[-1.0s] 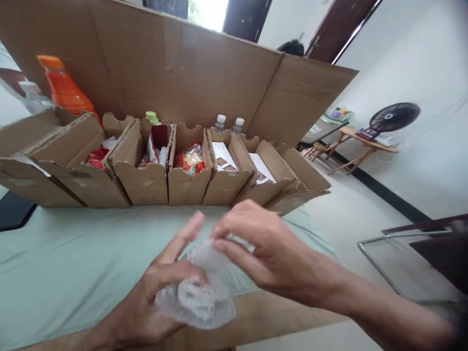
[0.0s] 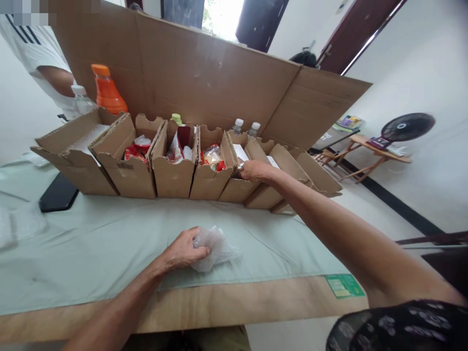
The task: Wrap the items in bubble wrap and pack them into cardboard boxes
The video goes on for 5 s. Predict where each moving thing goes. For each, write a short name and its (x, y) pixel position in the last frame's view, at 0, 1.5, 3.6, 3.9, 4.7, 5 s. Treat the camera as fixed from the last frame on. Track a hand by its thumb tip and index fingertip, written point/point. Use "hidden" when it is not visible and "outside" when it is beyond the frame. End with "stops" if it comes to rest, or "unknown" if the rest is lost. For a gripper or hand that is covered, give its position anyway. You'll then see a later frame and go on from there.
bunch of bubble wrap pieces: (212, 249) (183, 269) hidden (96, 252) hidden hidden
flat bubble wrap piece: (91, 137) (91, 137) (91, 137) (91, 136) outside (56, 207)
left hand: (207, 250)/(210, 243) (181, 265)/(182, 232) unknown
right hand: (241, 174)/(239, 173) (209, 215)/(213, 226) unknown

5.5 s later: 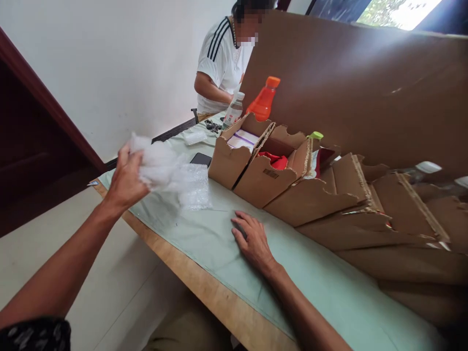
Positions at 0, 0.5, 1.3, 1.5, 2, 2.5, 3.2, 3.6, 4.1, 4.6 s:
bunch of bubble wrap pieces: (157, 164) (156, 168) (168, 176) (169, 178) (165, 175) (160, 169) stops
cardboard box with red and pink snack packets: outside outside outside outside outside outside outside outside outside (446, 318)
left hand: (168, 179)/(151, 155) (157, 163)/(149, 161) (173, 200)/(156, 175) (171, 200)/(146, 166) (166, 193)/(139, 164) (161, 193)/(137, 168) (238, 294)/(247, 262) (273, 299)/(273, 277) (283, 305)/(280, 286) outside/(326, 312)
right hand: (235, 228)/(229, 220) (237, 230)/(231, 223) (180, 204)/(187, 182) (192, 204)/(196, 185) (192, 211)/(189, 195) (167, 181)/(168, 165) outside/(342, 342) outside outside unknown

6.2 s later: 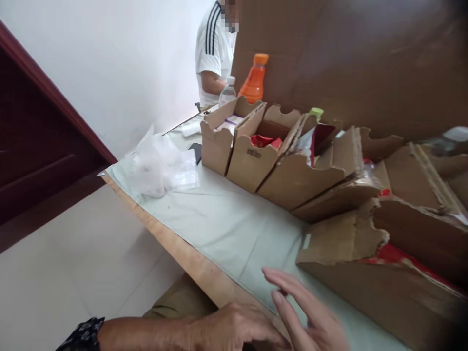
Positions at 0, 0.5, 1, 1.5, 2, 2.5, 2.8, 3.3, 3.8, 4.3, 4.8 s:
cardboard box with red and pink snack packets: (395, 268) (395, 268) (395, 268) (395, 268) (395, 268) outside (448, 299) (442, 293) stops
narrow bubble wrap strip: hidden hidden (233, 279) (240, 297) (332, 347) outside outside (308, 329) (307, 326) (303, 350) (269, 300)
left hand: outside (192, 291)/(205, 274) (191, 270)/(197, 264) (221, 261)/(221, 242) (248, 285)/(242, 289) (320, 299)/(322, 251) (307, 293)/(307, 244) (277, 323)/(290, 307) (250, 286)/(246, 269) (245, 275)/(238, 275) (240, 297)/(262, 282)
right hand: (272, 296)/(260, 279) (152, 184)/(144, 187) (298, 291)/(289, 302) outside/(238, 313) outside outside outside/(452, 342) outside/(325, 326) outside/(375, 347) outside outside/(273, 345)

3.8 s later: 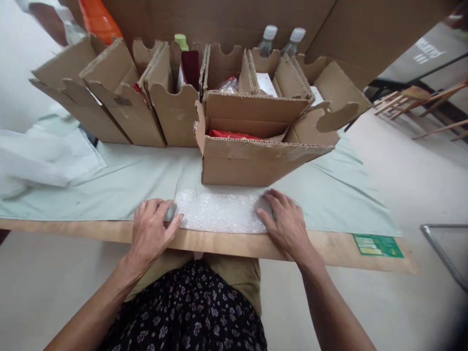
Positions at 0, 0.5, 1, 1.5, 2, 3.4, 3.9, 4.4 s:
narrow bubble wrap strip: (222, 211) (212, 223) (187, 210) (178, 193) (178, 207) (186, 214) (273, 205) (248, 182)
left hand: (178, 212)/(174, 204) (165, 206)/(162, 210) (167, 223)/(177, 203) (168, 211)/(168, 192) (168, 230)/(170, 213) (187, 220)/(191, 213) (208, 182)/(208, 142) (212, 171)/(221, 166)
right hand: (259, 208)/(262, 198) (251, 230)/(252, 219) (208, 237)/(199, 234) (205, 225)/(194, 212) (188, 220)/(176, 220) (197, 232)/(196, 209) (295, 198)/(292, 194) unknown

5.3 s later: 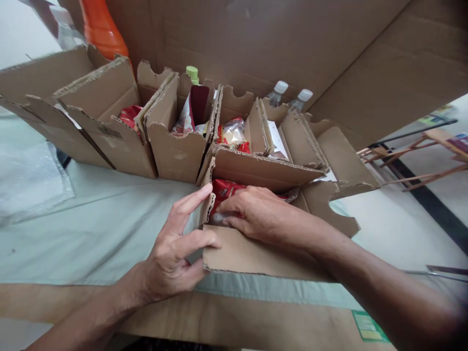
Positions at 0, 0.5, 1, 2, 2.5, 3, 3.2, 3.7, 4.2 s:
cardboard box with red and pink snack packets: (267, 214) (261, 209) (266, 249) (314, 286) (339, 305) (316, 276) (317, 260) (321, 293) (396, 268)
narrow bubble wrap strip: (218, 217) (226, 217) (214, 249) (270, 293) (302, 318) (255, 270) (248, 274) (233, 283) hidden
left hand: (207, 241)/(218, 244) (193, 249)/(178, 199) (199, 284)/(197, 246) (205, 341)/(208, 288) (266, 316)/(261, 282) (229, 284)/(222, 238) (230, 262)/(225, 232) (216, 270)/(208, 222) (323, 281)/(310, 237)

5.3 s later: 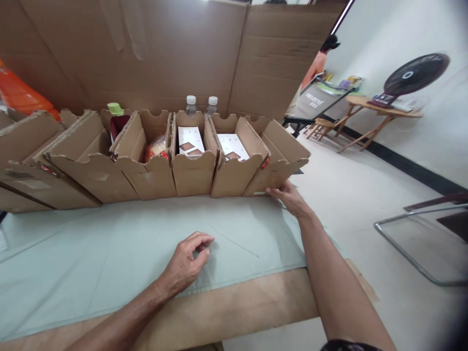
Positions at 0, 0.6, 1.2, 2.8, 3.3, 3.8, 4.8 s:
cardboard box with red and pink snack packets: (276, 161) (257, 150) stops
cardboard box with white carton: (235, 156) (230, 159) (306, 336) (131, 198) stops
wide bubble wrap sheet: hidden hidden hidden hidden hidden outside (109, 319)
left hand: (208, 251)/(215, 244) (201, 239)/(203, 230) (212, 271)/(206, 217) (92, 283)/(104, 247) outside unknown
right hand: (265, 188)/(267, 178) (231, 173)/(228, 171) unknown

